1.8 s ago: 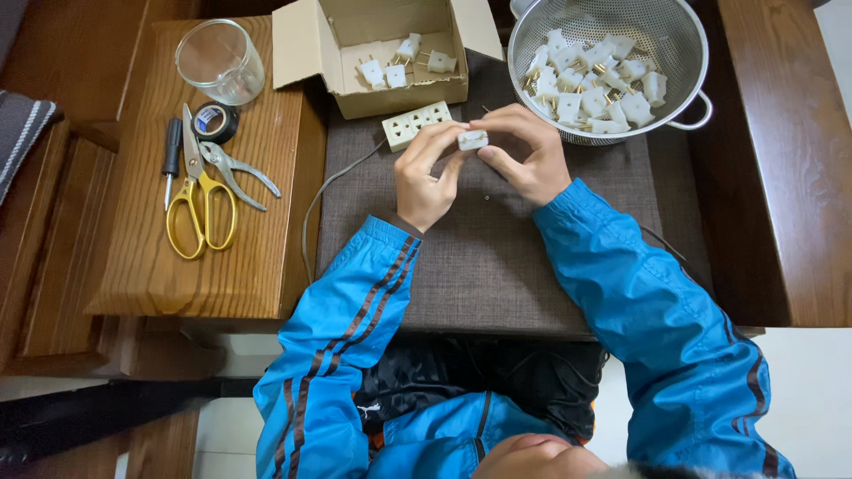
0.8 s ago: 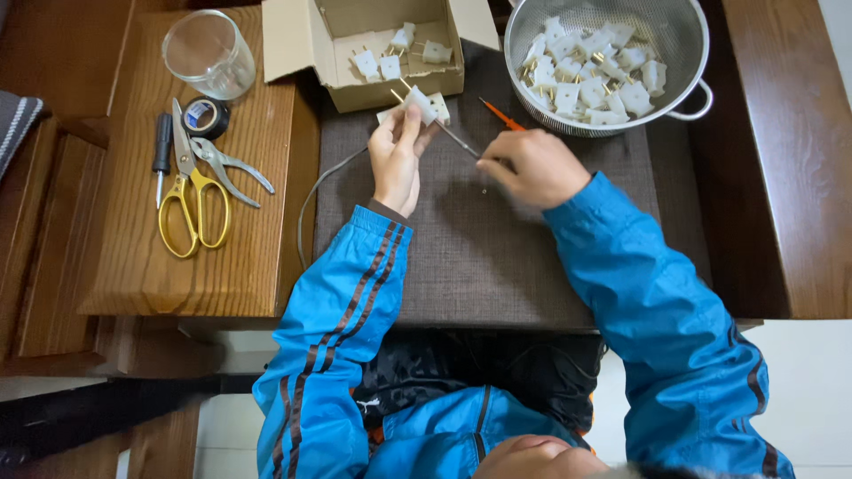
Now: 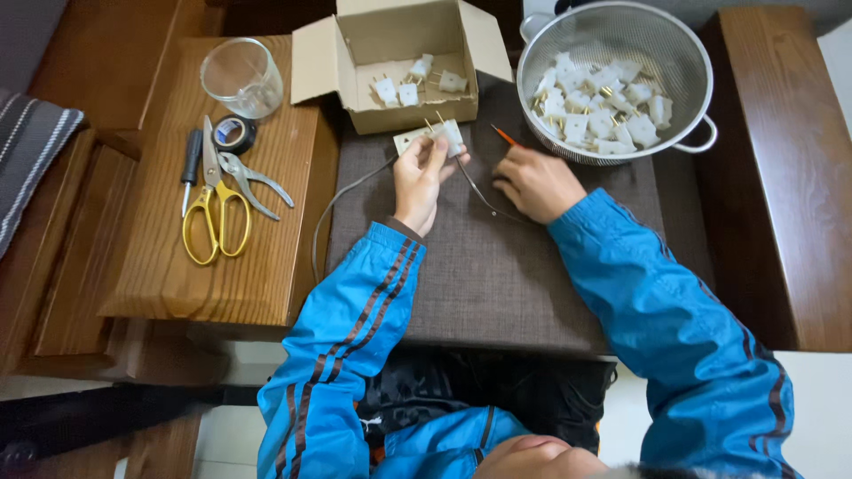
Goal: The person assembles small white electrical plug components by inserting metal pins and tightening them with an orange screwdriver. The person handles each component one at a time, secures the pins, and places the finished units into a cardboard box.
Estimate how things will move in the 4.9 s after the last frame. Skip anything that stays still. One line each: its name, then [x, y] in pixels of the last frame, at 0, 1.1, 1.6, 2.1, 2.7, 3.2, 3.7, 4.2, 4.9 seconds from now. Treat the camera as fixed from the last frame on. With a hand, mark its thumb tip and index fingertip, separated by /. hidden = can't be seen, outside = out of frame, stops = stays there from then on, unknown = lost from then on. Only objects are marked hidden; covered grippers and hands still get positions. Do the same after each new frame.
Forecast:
white two-pin plug: [449, 137] [448, 139] [451, 143] [463, 149] [471, 155] stops
grey electrical cord: [485, 201] [479, 177] [481, 176] [634, 215] [648, 211] [645, 210] [641, 210] stops
left hand: [442, 136]/[445, 137] [450, 143]/[438, 126] [453, 148]/[440, 130] [472, 154]/[463, 137] [476, 153]/[473, 143] [476, 152]/[474, 143] [471, 152]/[472, 143] [470, 152]/[469, 142] [473, 151]/[470, 136]
right hand: [495, 186]/[502, 177] [491, 209]/[491, 205] [489, 209]/[497, 202] [473, 160]/[476, 158] [480, 161]/[482, 162] [481, 167]/[481, 165] stops

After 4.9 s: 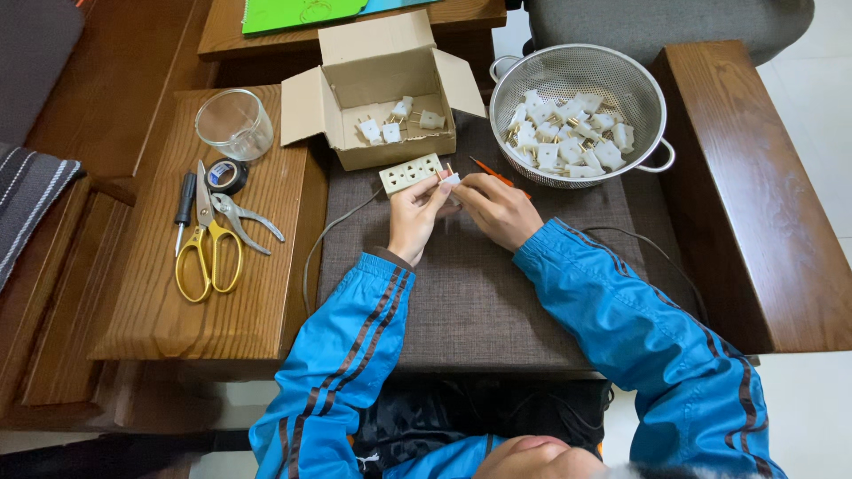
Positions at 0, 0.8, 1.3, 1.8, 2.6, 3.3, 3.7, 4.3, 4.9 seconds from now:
white two-pin plug: [450, 181] [452, 190] [455, 191] [457, 187] [457, 186] [462, 184] [468, 173] [454, 173] [425, 167]
grey electrical cord: [608, 228] [609, 227] [610, 225] [609, 225] [601, 226] [480, 225] [483, 236] [470, 238] [444, 210]
left hand: [453, 181]/[449, 168] [458, 191]/[452, 177] [460, 192]/[456, 179] [463, 191]/[459, 176] [455, 187]/[454, 174] [459, 191]/[453, 168] [469, 191]/[464, 172] [458, 182]/[451, 173] [421, 168]/[422, 172]
right hand: [464, 196]/[457, 190] [464, 196]/[464, 192] [466, 197]/[468, 196] [464, 190]/[470, 183] [459, 192]/[462, 177] [464, 184]/[466, 177] [468, 176]/[476, 174] [462, 181]/[461, 169] [451, 218]/[446, 208]

